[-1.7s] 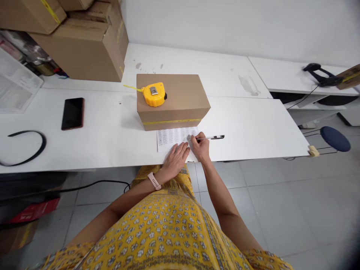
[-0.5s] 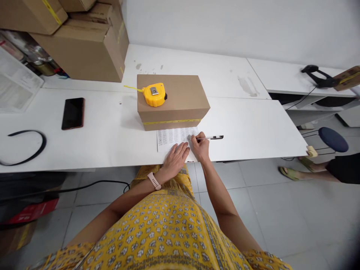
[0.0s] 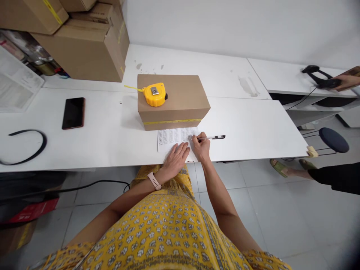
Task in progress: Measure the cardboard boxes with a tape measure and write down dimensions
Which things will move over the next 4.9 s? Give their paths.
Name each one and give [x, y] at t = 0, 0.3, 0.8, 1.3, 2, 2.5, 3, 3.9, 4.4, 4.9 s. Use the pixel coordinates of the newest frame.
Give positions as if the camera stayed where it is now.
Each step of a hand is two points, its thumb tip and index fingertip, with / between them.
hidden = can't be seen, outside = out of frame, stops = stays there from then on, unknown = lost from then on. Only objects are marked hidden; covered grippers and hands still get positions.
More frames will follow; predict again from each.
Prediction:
black and white pen: [211, 137] [211, 137] [212, 137] [211, 138] [210, 152] stops
yellow tape measure: [155, 94] [155, 94] [155, 94] [155, 94] [154, 94] [176, 108] [140, 80] [119, 90] [127, 111] [175, 136]
left hand: [183, 159]/[189, 148] [183, 159]/[189, 148] [183, 159]/[189, 148] [184, 159]/[189, 148] [160, 106]/[151, 88] [182, 108]/[180, 102] [142, 72]/[137, 72] [118, 78]/[117, 87] [132, 115]/[136, 109] [176, 123]/[180, 132]
right hand: [194, 135]/[197, 141] [193, 136]/[197, 141] [195, 136]/[198, 141] [194, 136]/[197, 141] [221, 138]/[218, 129] [217, 118]/[198, 119] [225, 74]/[220, 92] [194, 91]/[197, 99] [204, 74]/[205, 84] [176, 71]/[180, 79]

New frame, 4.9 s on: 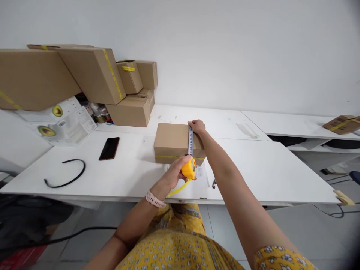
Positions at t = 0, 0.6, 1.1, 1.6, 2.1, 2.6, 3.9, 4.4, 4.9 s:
yellow tape measure: [188, 168] [181, 171] [151, 148] [184, 187] [184, 192] [184, 192] [145, 168] [151, 177] [174, 204]
small cardboard box with yellow tape: [178, 143] [178, 143] [185, 146] [186, 140] [185, 138] [185, 138] [185, 154] [188, 146] [188, 146]
left hand: [192, 155]/[194, 163] [184, 164]/[181, 162] [155, 143]/[152, 144] [192, 185]/[188, 176] [191, 191]/[188, 182] [190, 192]/[187, 181] [143, 163]/[144, 159] [160, 185]/[158, 167] [182, 219]/[181, 182]
right hand: [188, 121]/[192, 126] [205, 115]/[200, 122] [207, 135]/[207, 135] [207, 126]/[203, 119] [206, 126]/[196, 122] [204, 127]/[196, 122] [211, 153]/[215, 139] [221, 155]/[219, 147] [221, 179]/[215, 180]

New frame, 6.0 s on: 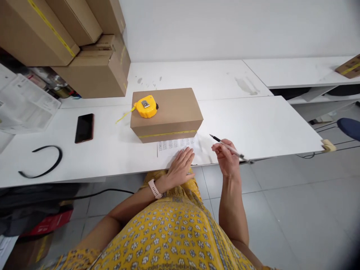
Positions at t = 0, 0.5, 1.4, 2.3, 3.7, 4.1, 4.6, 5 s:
black and white pen: [229, 149] [212, 141] [213, 141] stops
left hand: [195, 171]/[195, 155] [192, 163]/[196, 152] stops
right hand: [222, 144]/[221, 143] [196, 139]/[197, 142] [194, 140]/[198, 145] [195, 140]/[198, 144] stops

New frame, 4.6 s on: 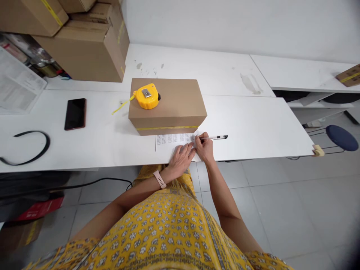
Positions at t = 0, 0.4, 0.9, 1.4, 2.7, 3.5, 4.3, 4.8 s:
black and white pen: [213, 137] [214, 137] [214, 137] [215, 136] [215, 141] hidden [208, 146] [208, 146]
yellow tape measure: [147, 96] [147, 96] [147, 96] [147, 96] [147, 96] [170, 116] [106, 87] [117, 91]
left hand: [189, 158]/[194, 148] [189, 158]/[194, 149] [189, 158]/[194, 148] [189, 158]/[195, 148] [192, 162]/[195, 151] [172, 119]/[168, 108] [100, 76]/[107, 81] [111, 79]/[117, 87]
right hand: [196, 136]/[198, 141] [197, 136]/[199, 141] [197, 136]/[199, 141] [197, 136]/[200, 140] [216, 134]/[212, 131] [199, 118]/[186, 114] [211, 89]/[215, 90] [197, 94]/[200, 97]

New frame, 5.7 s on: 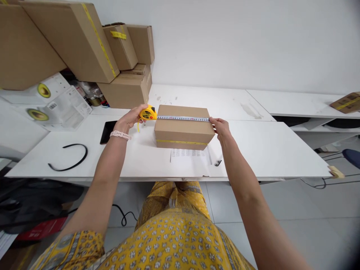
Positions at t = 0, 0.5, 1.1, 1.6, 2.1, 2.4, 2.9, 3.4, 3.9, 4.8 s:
yellow tape measure: [148, 114] [181, 160] [194, 146] [160, 150] [153, 128] [175, 154] [191, 169] [193, 170] [193, 170] [154, 145]
left hand: [150, 107]/[152, 111] [185, 156]/[187, 152] [201, 137]/[199, 142] [170, 148]/[161, 139] [158, 125]/[154, 122] [183, 155]/[177, 143] [198, 169]/[194, 159] [201, 172]/[195, 160] [202, 173]/[196, 161] [157, 141]/[153, 136]
right hand: [207, 117]/[213, 122] [202, 106]/[203, 109] [192, 105]/[193, 112] [228, 104]/[217, 107] [215, 112]/[216, 114] [215, 108]/[207, 106] [214, 113]/[203, 102] [212, 111]/[199, 106] [212, 111]/[199, 105] [218, 113]/[219, 108]

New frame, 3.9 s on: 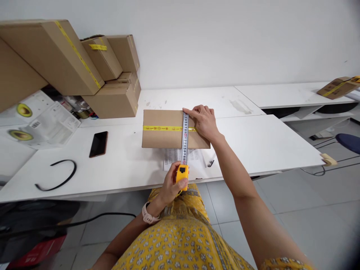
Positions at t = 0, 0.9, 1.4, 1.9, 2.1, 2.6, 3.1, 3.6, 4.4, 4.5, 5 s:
black and white pen: [212, 160] [212, 160] [212, 160] [212, 160] [212, 160] [215, 156] [221, 159] [190, 162] [189, 157] stops
yellow tape measure: [182, 176] [140, 155] [153, 145] [177, 195] [183, 193] [165, 126] [171, 118] stops
small cardboard box with yellow tape: [175, 129] [175, 132] [181, 125] stops
left hand: [188, 179]/[184, 166] [139, 151]/[137, 146] [155, 143]/[152, 139] [180, 211]/[185, 187] [187, 208]/[188, 179] [173, 137]/[165, 119] [176, 135]/[175, 127] [179, 183]/[177, 168] stops
right hand: [195, 115]/[182, 109] [200, 116]/[202, 111] [203, 129]/[206, 121] [237, 137]/[224, 139] [221, 157]/[212, 160] [213, 152]/[217, 150] [222, 155]/[220, 150] [187, 156]/[180, 158] [173, 158]/[177, 161] stops

